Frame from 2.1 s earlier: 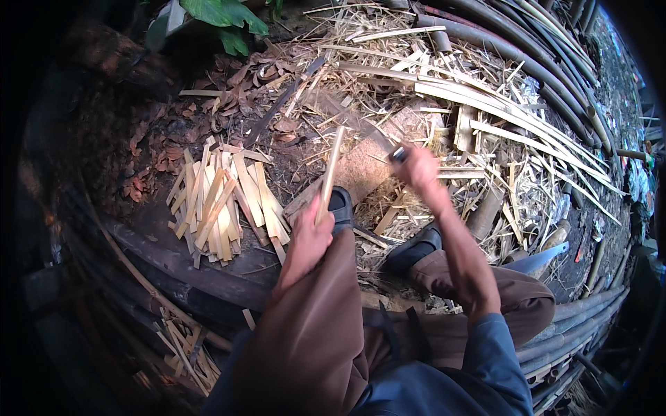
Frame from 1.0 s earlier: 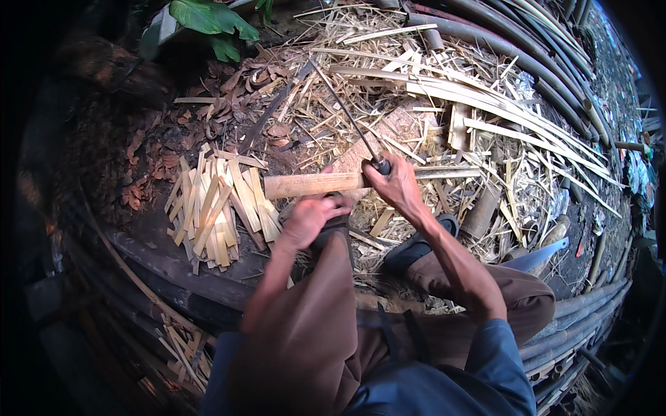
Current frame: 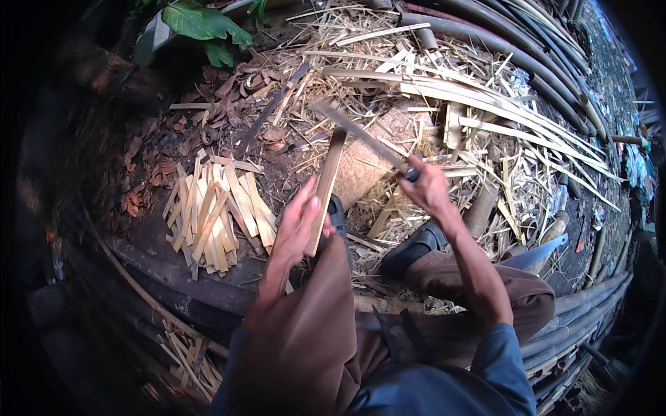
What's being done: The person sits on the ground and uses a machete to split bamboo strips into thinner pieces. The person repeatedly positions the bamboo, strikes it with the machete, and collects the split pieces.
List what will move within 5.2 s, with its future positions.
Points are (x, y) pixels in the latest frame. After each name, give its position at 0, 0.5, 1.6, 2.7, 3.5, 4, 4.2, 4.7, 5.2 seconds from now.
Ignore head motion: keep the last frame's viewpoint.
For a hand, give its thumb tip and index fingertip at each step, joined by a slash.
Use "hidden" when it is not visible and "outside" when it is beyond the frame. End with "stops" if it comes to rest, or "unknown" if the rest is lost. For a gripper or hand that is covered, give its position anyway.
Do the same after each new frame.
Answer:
machete: (366, 138) (420, 114) (314, 188) (324, 185) (352, 200) (343, 188) (361, 196) (364, 194) (405, 156)
thick bamboo piece: (326, 191) (316, 196) (329, 172) (331, 175) (326, 179) (331, 176) (333, 181) (337, 189) (321, 155)
left hand: (318, 196)/(327, 192) (307, 211)/(326, 193) (338, 205)/(338, 190) (302, 169)/(305, 173) (307, 172)/(313, 177) (304, 173)/(312, 175) (311, 175)/(319, 177) (304, 179)/(335, 176) (335, 157)/(329, 140)
right hand: (403, 177)/(407, 172) (438, 154)/(439, 151) (372, 192)/(376, 187) (349, 231)/(356, 218) (364, 226)/(372, 228) (360, 229)/(368, 229) (371, 223)/(376, 228) (378, 227)/(376, 235) (399, 213)/(402, 205)

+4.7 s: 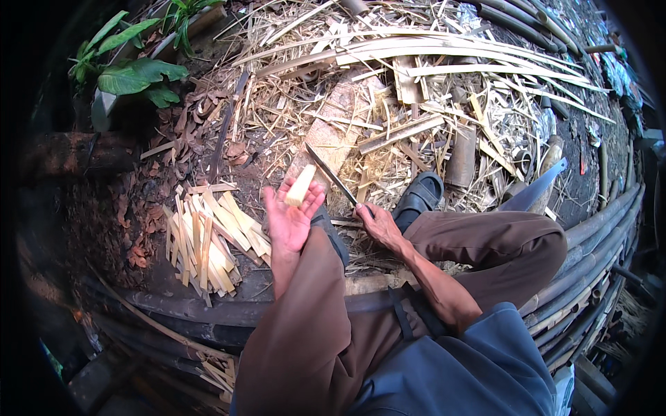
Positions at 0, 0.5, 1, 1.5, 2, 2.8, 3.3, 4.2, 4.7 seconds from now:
machete: (335, 179) (355, 129) (325, 128) (317, 133) (309, 128) (307, 120) (298, 149) (315, 188) (341, 175)
thick bamboo piece: (301, 185) (274, 159) (321, 158) (331, 162) (328, 162) (332, 157) (316, 187) (297, 176) (297, 168)
left hand: (266, 187)/(295, 173) (287, 155)/(278, 142) (330, 165)/(324, 150) (337, 172)/(324, 150) (337, 171)/(327, 150) (334, 168)/(324, 145) (310, 189)/(307, 183) (281, 179)/(276, 169) (290, 167)/(287, 154)
right hand: (359, 206)/(361, 214) (367, 188)/(371, 178) (352, 181)/(345, 160) (348, 175)/(342, 192) (342, 177)/(330, 161) (342, 182)/(334, 159) (333, 195)/(339, 173) (342, 217)/(344, 219) (360, 207)/(356, 215)

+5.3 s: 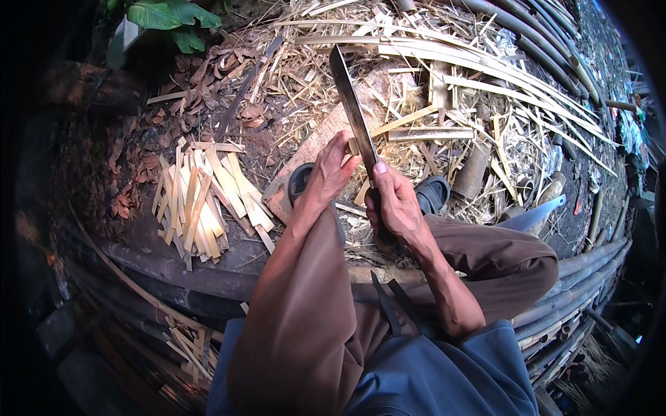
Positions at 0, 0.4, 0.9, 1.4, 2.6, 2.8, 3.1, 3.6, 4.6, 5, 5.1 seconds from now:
machete: (355, 114) (354, 114) (352, 112) (347, 106) (329, 106) (337, 118) (343, 126) (351, 129) (366, 150) (318, 161) (313, 158)
thick bamboo piece: (354, 147) (354, 144) (354, 145) (354, 144) (335, 143) (351, 140) (347, 123) (362, 105) (303, 118) (272, 128) (272, 128)
left hand: (358, 156)/(355, 141) (358, 156)/(356, 140) (358, 155)/(357, 136) (357, 151)/(354, 136) (323, 164)/(305, 136) (312, 155)/(301, 137) (351, 133)/(342, 111) (368, 107)/(356, 96) (266, 106)/(265, 111) (271, 141)/(278, 151) (274, 145)/(279, 158)
right hand: (379, 164)/(365, 181) (378, 164)/(370, 186) (376, 165)/(361, 151) (370, 171)/(365, 146) (358, 172)/(368, 137) (363, 165)/(370, 143) (354, 166)/(367, 143) (367, 161)/(369, 144) (371, 202)/(382, 194) (340, 213)/(348, 206) (336, 210)/(344, 205)

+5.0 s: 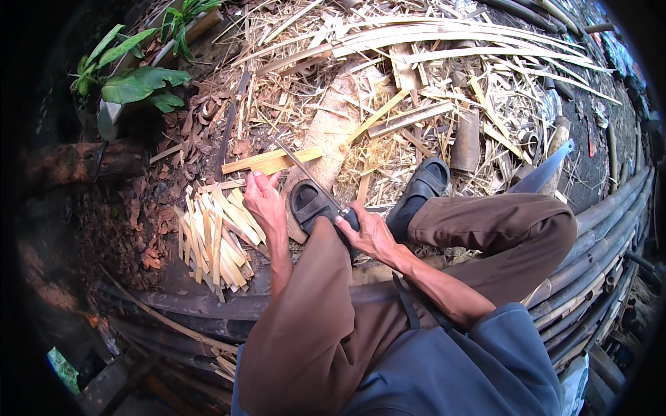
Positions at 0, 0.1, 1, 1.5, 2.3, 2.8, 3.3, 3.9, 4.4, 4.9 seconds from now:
machete: (308, 177) (302, 176) (307, 184) (339, 176) (336, 175) (330, 180) (301, 183) (319, 190) (334, 172) (356, 156)
thin bamboo strip: (288, 161) (290, 164) (296, 167) (292, 168) (286, 191) (282, 183) (291, 168) (294, 169) (292, 168) (247, 200)
left hand: (258, 172)/(268, 178) (262, 174)/(271, 184) (271, 180)/(283, 185) (284, 173)/(257, 159) (246, 197)/(281, 192) (269, 189)/(270, 182) (262, 171)/(276, 172) (267, 174)/(281, 174) (269, 172)/(281, 171) (222, 224)/(233, 215)
right hand: (340, 220)/(348, 211) (335, 218)/(343, 212) (344, 208)/(354, 207) (356, 202)/(362, 208) (359, 201)/(372, 201) (355, 207)/(367, 207) (338, 216)/(348, 213) (341, 208)/(352, 209) (347, 201)/(359, 199) (376, 191)/(375, 196)

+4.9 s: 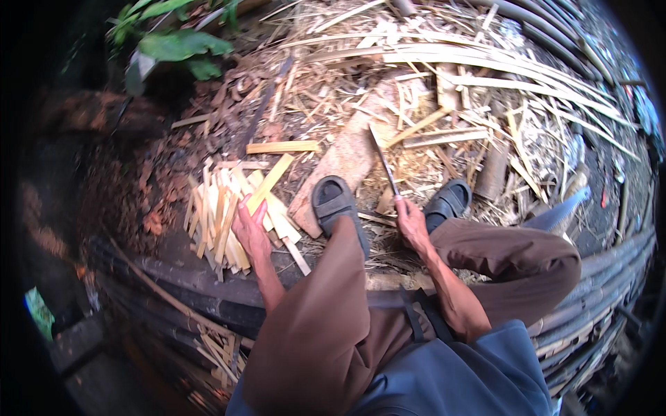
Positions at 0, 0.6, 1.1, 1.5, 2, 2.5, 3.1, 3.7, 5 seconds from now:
machete: (384, 162) (341, 182) (352, 181) (422, 137) (387, 163) (384, 164) (376, 175) (338, 185) (359, 173)
thick bamboo piece: (283, 147) (283, 147) (283, 147) (283, 147) (283, 148) (255, 139) (321, 154) (327, 160) (326, 181)
thin bamboo strip: (267, 184) (318, 173) (319, 172) (248, 206) (256, 216) stops
left hand: (239, 204)/(251, 196) (291, 183)/(300, 178) (295, 179)/(305, 174) (237, 223)/(219, 222) (288, 139)/(281, 141) (267, 135)/(253, 132) (279, 150)/(289, 141) (293, 163)/(310, 168) (280, 162)/(311, 167)
right hand: (397, 200)/(394, 205) (370, 216)/(380, 215) (377, 211)/(385, 214) (426, 186)/(417, 201) (401, 199)/(402, 213) (395, 201)/(396, 208) (388, 207)/(394, 209) (362, 214)/(367, 216) (379, 206)/(389, 207)

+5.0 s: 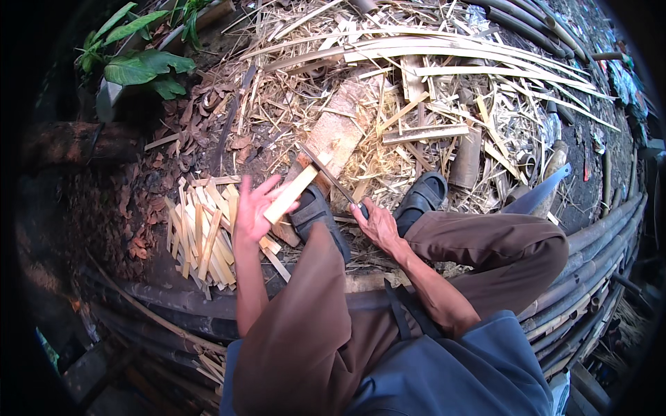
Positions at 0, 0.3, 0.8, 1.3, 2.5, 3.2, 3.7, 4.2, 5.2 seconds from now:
machete: (330, 177) (294, 193) (335, 181) (346, 160) (324, 122) (326, 120) (314, 114) (305, 118) (302, 121)
thick bamboo piece: (296, 189) (297, 176) (292, 176) (280, 147) (330, 153) (332, 151) (328, 150) (324, 154) (330, 146)
left hand: (248, 176)/(280, 176) (261, 185)/(270, 180) (265, 177)/(274, 173) (296, 164)/(293, 152) (316, 146)/(332, 154) (319, 144)/(335, 156) (323, 147)/(334, 145) (311, 160)/(322, 144) (344, 150)/(329, 125)
right hand: (353, 207)/(364, 207) (331, 226)/(342, 220) (352, 209)/(360, 211) (363, 198)/(367, 204) (353, 165)/(352, 187) (354, 166)/(350, 184) (343, 171)/(336, 152) (335, 173)/(331, 149) (334, 179)/(340, 159)

